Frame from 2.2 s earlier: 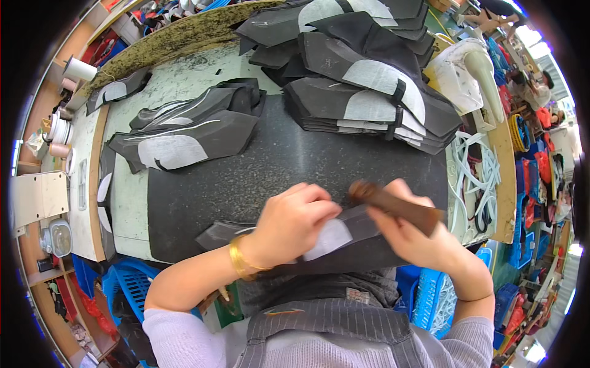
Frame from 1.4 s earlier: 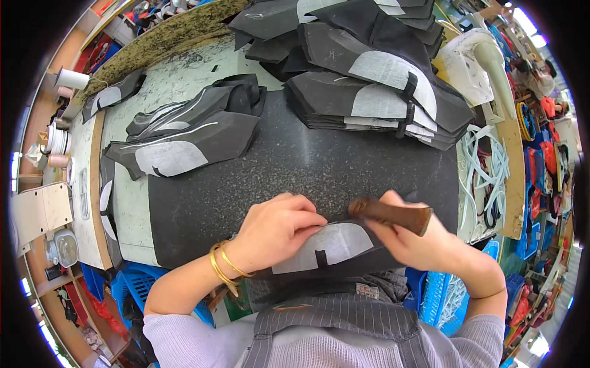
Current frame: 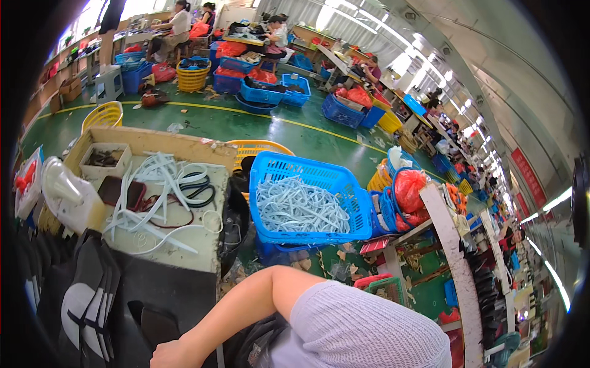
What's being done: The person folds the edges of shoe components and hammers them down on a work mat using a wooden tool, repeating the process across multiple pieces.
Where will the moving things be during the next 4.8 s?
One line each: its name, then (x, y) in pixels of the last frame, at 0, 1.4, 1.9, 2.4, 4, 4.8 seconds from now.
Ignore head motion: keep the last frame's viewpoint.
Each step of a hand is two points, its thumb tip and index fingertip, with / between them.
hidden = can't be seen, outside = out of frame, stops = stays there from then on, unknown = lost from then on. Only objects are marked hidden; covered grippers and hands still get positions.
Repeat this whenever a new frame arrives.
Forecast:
black shoe upper with white patch: (157, 327) (152, 324) (152, 324) (151, 328) (142, 327) (143, 321)
right hand: outside outside/(154, 367) outside outside outside/(144, 362) outside/(146, 361)

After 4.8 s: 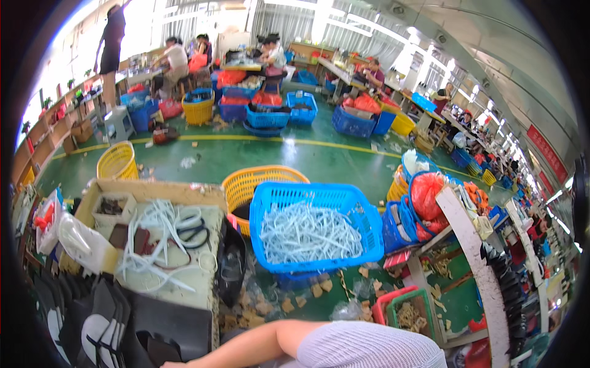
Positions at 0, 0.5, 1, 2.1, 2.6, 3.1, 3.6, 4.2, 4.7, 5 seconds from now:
rusty hammer with wooden handle: hidden (278, 192) (441, 144) outside outside outside outside outside outside outside
black shoe upper with white patch: (159, 349) hidden hidden outside outside outside outside outside outside outside
right hand: outside (261, 217)/(265, 201) (445, 123)/(447, 128) outside outside outside outside outside outside outside

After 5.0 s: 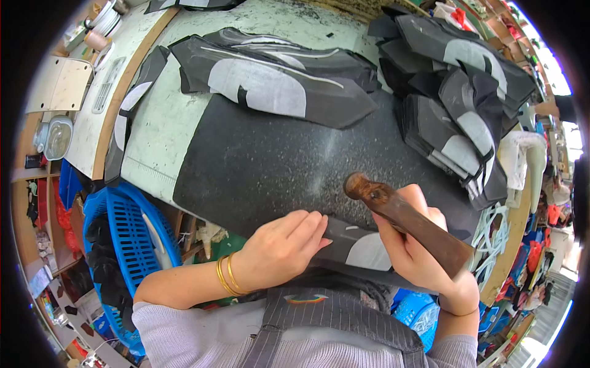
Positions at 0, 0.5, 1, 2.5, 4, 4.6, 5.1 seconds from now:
rusty hammer with wooden handle: (406, 219) (481, 272) (459, 271) (412, 272) (434, 257) (443, 246) (440, 249)
black shoe upper with white patch: (367, 251) (446, 245) (479, 156) stops
black shoe upper with white patch: (262, 88) (262, 88) (262, 88) (335, 238) (346, 250) stops
left hand: (321, 242)/(324, 224) (406, 216)/(432, 208) (394, 123)/(410, 103) (385, 229)/(387, 217) (379, 236)/(391, 232) (370, 238)/(385, 232) (360, 235)/(374, 234)
right hand: (374, 235)/(367, 205) (471, 269)/(473, 266) (447, 267)/(452, 257) (400, 271)/(415, 265) (420, 255)/(425, 240) (423, 254)/(427, 236) (414, 255)/(415, 237)

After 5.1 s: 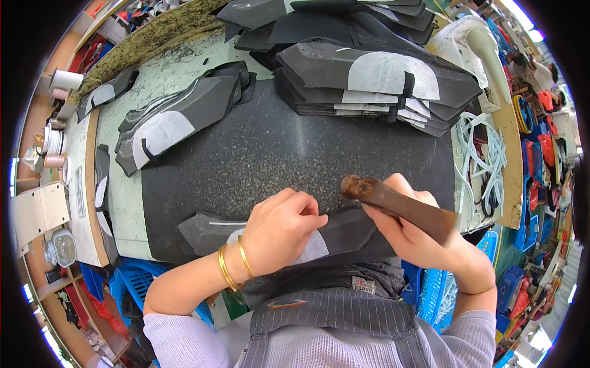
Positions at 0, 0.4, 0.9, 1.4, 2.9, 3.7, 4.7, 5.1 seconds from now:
rusty hammer with wooden handle: (396, 206) (394, 215) (372, 221) (409, 203) (370, 216) (307, 235) (295, 196) (286, 217)
black shoe upper with white patch: (306, 243) (315, 234) (310, 242) (348, 226) (322, 235) (295, 245) (291, 240) (301, 248)
left hand: (310, 225)/(323, 218) (322, 212)/(327, 201) (308, 219)/(316, 212) (338, 206)/(345, 199) (283, 228)/(294, 217) (253, 234)/(256, 223) (252, 234)/(250, 223) (282, 249)/(273, 238)
right hand: (367, 225)/(357, 206) (380, 219)/(379, 205) (361, 228)/(349, 212) (389, 212)/(382, 190) (339, 234)/(327, 208) (303, 236)/(278, 218) (286, 220)/(278, 203) (286, 224)/(268, 205)

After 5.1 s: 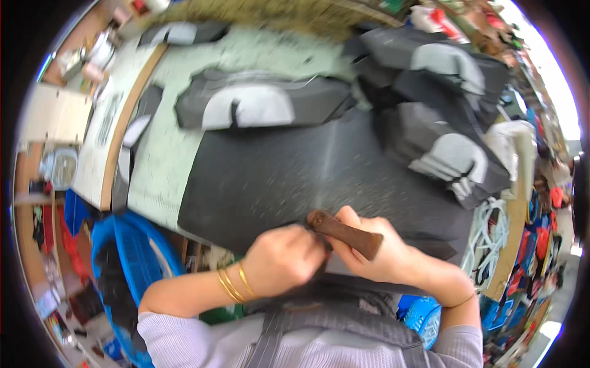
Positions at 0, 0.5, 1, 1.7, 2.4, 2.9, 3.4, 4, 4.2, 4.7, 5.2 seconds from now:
rusty hammer with wooden handle: (344, 233) (463, 261) (457, 251) (321, 106) (318, 108) (408, 193) (414, 272) (441, 261) (428, 264) (431, 257) (421, 255)
black shoe upper with white patch: (346, 263) (486, 51) (456, 135) stops
black shoe upper with white patch: (252, 105) (252, 105) (257, 125) (265, 170) (257, 170) (310, 279) (349, 261) (348, 261) (346, 261) (335, 247) (317, 244)
small pile of black shoe uppers: (258, 77) (258, 77) (258, 77) (264, 125) (257, 109) (259, 124) stops
left hand: (322, 261)/(320, 248) (448, 101)/(473, 87) (261, 114)/(256, 96) (239, 160)/(238, 146) (254, 145)/(255, 135) (333, 248)/(331, 240) (368, 241)/(379, 233) (363, 246)/(373, 245) (364, 249)/(374, 246) (359, 252)/(370, 249) (347, 255)/(360, 248)
right hand: (340, 239)/(332, 218) (460, 257)/(454, 264) (455, 251)/(449, 256) (323, 114)/(327, 104) (316, 122)/(317, 108) (378, 211)/(375, 185) (400, 280)/(401, 261) (417, 265)/(417, 244) (403, 272)/(403, 252) (405, 264)/(408, 245) (401, 267)/(399, 247)

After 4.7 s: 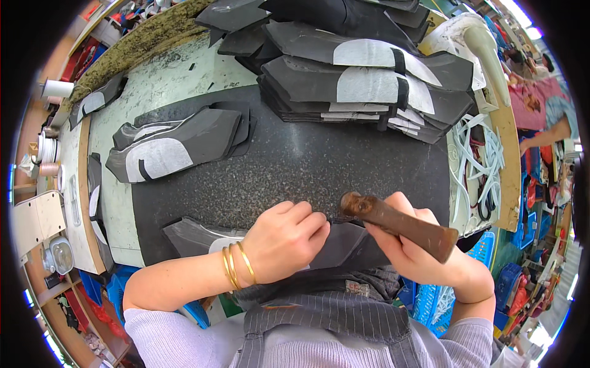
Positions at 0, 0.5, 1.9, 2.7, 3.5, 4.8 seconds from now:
rusty hammer with wooden handle: (398, 224) (381, 225) (384, 217) (386, 208) (360, 203) (291, 235)
black shoe upper with white patch: (263, 246) (247, 246) (299, 251) (330, 237) (313, 244) (284, 258)
left hand: (312, 236)/(324, 229) (301, 242)/(312, 231) (286, 235)/(298, 228) (299, 230)/(315, 220) (266, 243)/(269, 232) (242, 247)/(237, 229)
right hand: (367, 239)/(361, 217) (359, 245)/(345, 224) (355, 238)/(340, 216) (364, 229)/(350, 207) (329, 227)/(308, 206) (284, 249)/(273, 234)

